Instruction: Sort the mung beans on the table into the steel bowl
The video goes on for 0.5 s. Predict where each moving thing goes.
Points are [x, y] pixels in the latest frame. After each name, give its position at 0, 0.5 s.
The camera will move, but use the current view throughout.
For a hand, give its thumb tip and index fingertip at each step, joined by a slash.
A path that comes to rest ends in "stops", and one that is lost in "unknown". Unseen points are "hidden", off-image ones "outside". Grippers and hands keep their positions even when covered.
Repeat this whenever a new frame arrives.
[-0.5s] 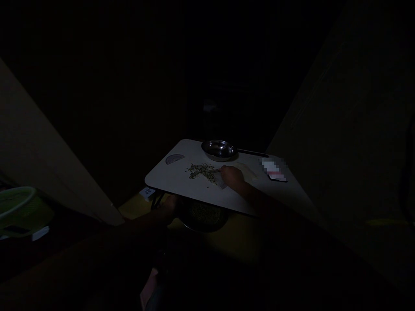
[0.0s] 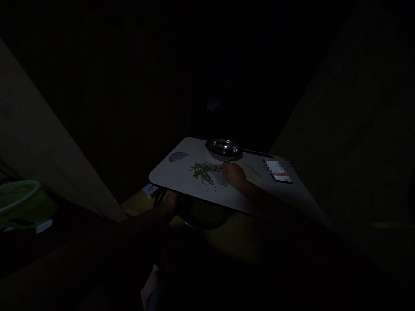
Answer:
clear plastic scraper: [221, 177] [232, 185]
right hand: [222, 166]/[222, 170] [235, 179]/[236, 181]

